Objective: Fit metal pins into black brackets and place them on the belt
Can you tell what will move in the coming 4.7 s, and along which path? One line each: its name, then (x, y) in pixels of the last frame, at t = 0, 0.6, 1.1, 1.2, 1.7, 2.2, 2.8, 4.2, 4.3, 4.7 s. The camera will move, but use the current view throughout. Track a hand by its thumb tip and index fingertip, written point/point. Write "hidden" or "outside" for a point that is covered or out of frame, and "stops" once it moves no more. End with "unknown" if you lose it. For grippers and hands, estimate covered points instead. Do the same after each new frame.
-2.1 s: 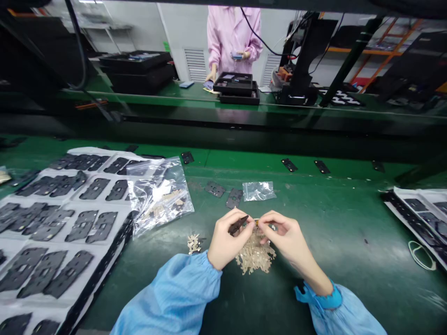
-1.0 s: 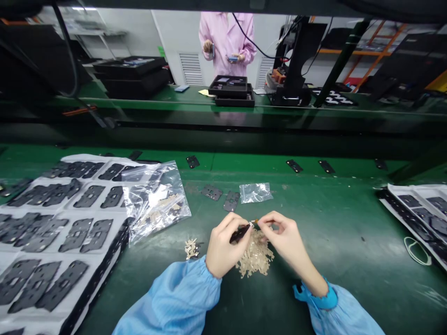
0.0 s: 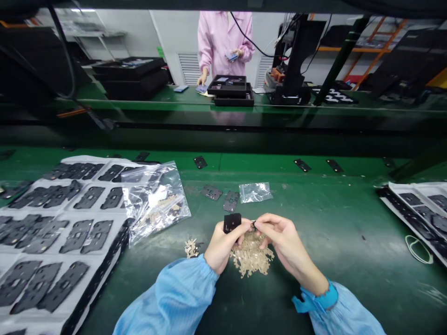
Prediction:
black plastic bracket: (233, 223) (230, 211) (231, 215) (231, 215) (233, 216) (236, 221) (237, 223) (240, 222) (240, 223) (245, 225)
left hand: (250, 223)/(252, 228) (234, 211)/(234, 208) (237, 213)/(236, 209) (237, 214)/(237, 209) (238, 214)/(236, 210) (242, 216)/(241, 213) (243, 217)/(243, 212) (244, 222)/(235, 229) (245, 224)/(238, 230) (247, 227)/(242, 231)
right hand: (257, 224)/(256, 225) (254, 227)/(246, 234) (254, 226)/(250, 243) (253, 226)/(251, 243) (253, 226)/(245, 227) (251, 230)/(249, 232) (250, 230)/(250, 233) (260, 222)/(261, 222) stops

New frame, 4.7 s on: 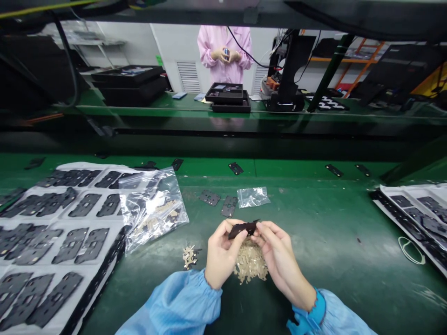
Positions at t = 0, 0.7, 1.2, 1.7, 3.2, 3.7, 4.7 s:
black plastic bracket: (243, 230) (241, 231) (242, 234) (241, 233) hidden (255, 165) (255, 165)
black plastic bracket: (177, 165) (177, 165) (177, 165) (177, 165) (177, 165) (164, 204) (141, 272)
left hand: (246, 231)/(240, 235) (246, 232)/(249, 233) (245, 240)/(252, 238) (245, 239)/(251, 238) (209, 231)/(214, 218) (104, 211)/(120, 201) (149, 263)/(163, 256)
right hand: (260, 225)/(260, 228) (255, 235)/(249, 234) (262, 239)/(249, 235) (261, 241)/(249, 235) (212, 165)/(216, 161) (189, 169)/(193, 164) (186, 259)/(182, 261)

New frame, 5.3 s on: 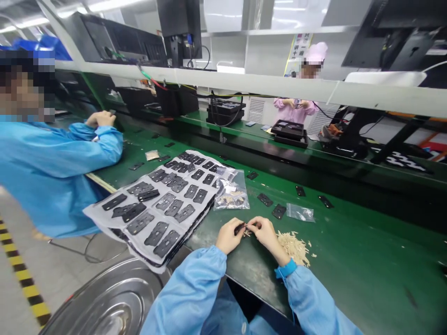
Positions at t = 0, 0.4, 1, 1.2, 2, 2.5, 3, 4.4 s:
black plastic bracket: (239, 228) (245, 229) (277, 232) (275, 233) (275, 235) (275, 235) (273, 234) (276, 241)
small metal pin: (247, 226) (259, 220) (296, 223) (293, 224) (292, 225) (294, 227) (292, 227) (290, 231)
left hand: (245, 229)/(247, 227) (257, 223)/(258, 224) (293, 226)/(292, 230) (291, 228)/(290, 231) (290, 229)/(291, 232) (290, 228)/(291, 231) (289, 230)/(288, 232) (287, 231)/(291, 232)
right hand: (249, 226)/(249, 227) (262, 222)/(261, 221) (301, 226)/(298, 226) (299, 227)/(295, 227) (298, 230)/(293, 228) (300, 228)/(298, 229) (301, 230)/(295, 229) (309, 223)/(309, 225)

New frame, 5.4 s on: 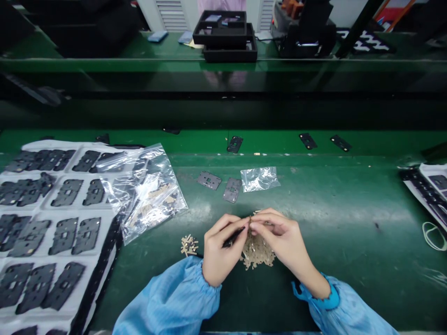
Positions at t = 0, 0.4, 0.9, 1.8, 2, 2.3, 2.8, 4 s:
black plastic bracket: (233, 237) (228, 224) (227, 215) (230, 211) (230, 211) (230, 211) (230, 213) (239, 221)
left hand: (245, 228)/(252, 220) (247, 224)/(248, 223) (228, 211)/(229, 210) (231, 211)/(229, 204) (231, 211)/(229, 204) (231, 212)/(230, 204) (233, 213)/(231, 206) (239, 219)/(240, 210)
right hand: (254, 226)/(250, 222) (256, 223)/(253, 222) (260, 221)/(251, 222) (257, 221)/(248, 239) (257, 221)/(248, 241) (255, 221)/(248, 242) (258, 218)/(245, 219) (253, 227)/(253, 230)

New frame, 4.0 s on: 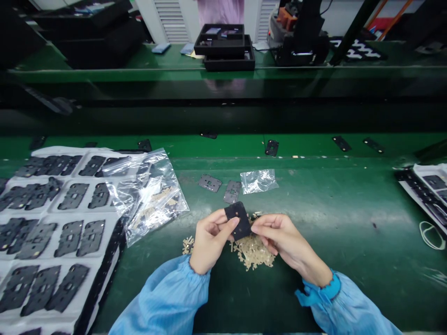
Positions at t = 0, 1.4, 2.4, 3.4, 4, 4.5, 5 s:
black plastic bracket: (238, 221) (242, 234) (258, 160) (266, 144) stops
black plastic bracket: (208, 135) (208, 135) (208, 135) (212, 144) (147, 261) (158, 261) (153, 268)
left hand: (238, 220)/(239, 210) (245, 231)/(250, 229) (240, 230)/(246, 207) (197, 201)/(198, 187) (173, 241)/(177, 245) (182, 245)/(185, 250) (183, 248)/(184, 253)
right hand: (252, 227)/(252, 230) (253, 231)/(248, 236) (258, 163)/(254, 167) (225, 146)/(222, 145) (235, 223)/(231, 225) (242, 221)/(239, 223) (207, 252)/(200, 246)

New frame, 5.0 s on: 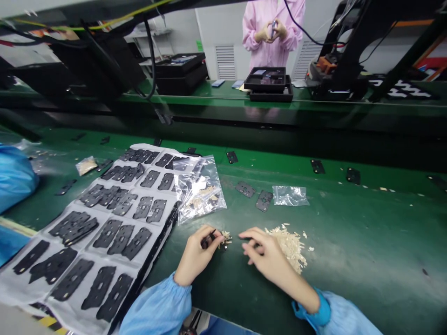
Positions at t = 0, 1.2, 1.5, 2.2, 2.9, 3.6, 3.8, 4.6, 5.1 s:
black plastic bracket: (208, 240) (237, 245) (260, 241) (288, 223) (279, 221) (276, 214) (277, 216) (279, 223) (281, 226)
small metal pin: hidden (253, 238) (267, 237) (286, 228) (282, 228) (278, 223) (280, 224) (282, 227) (279, 228)
left hand: (223, 236)/(221, 241) (248, 239)/(251, 229) (266, 239)/(265, 245) (283, 230)/(284, 236) (279, 231)/(281, 236) (275, 224)/(274, 225) (278, 226)/(277, 226) (278, 230)/(281, 234) (276, 232)/(282, 235)
right hand: (244, 244)/(237, 238) (258, 237)/(257, 232) (269, 239)/(265, 237) (292, 228)/(291, 232) (289, 232)/(283, 233) (297, 239)/(282, 241) (294, 237)/(284, 237) (285, 230)/(281, 233) (305, 219)/(303, 222)

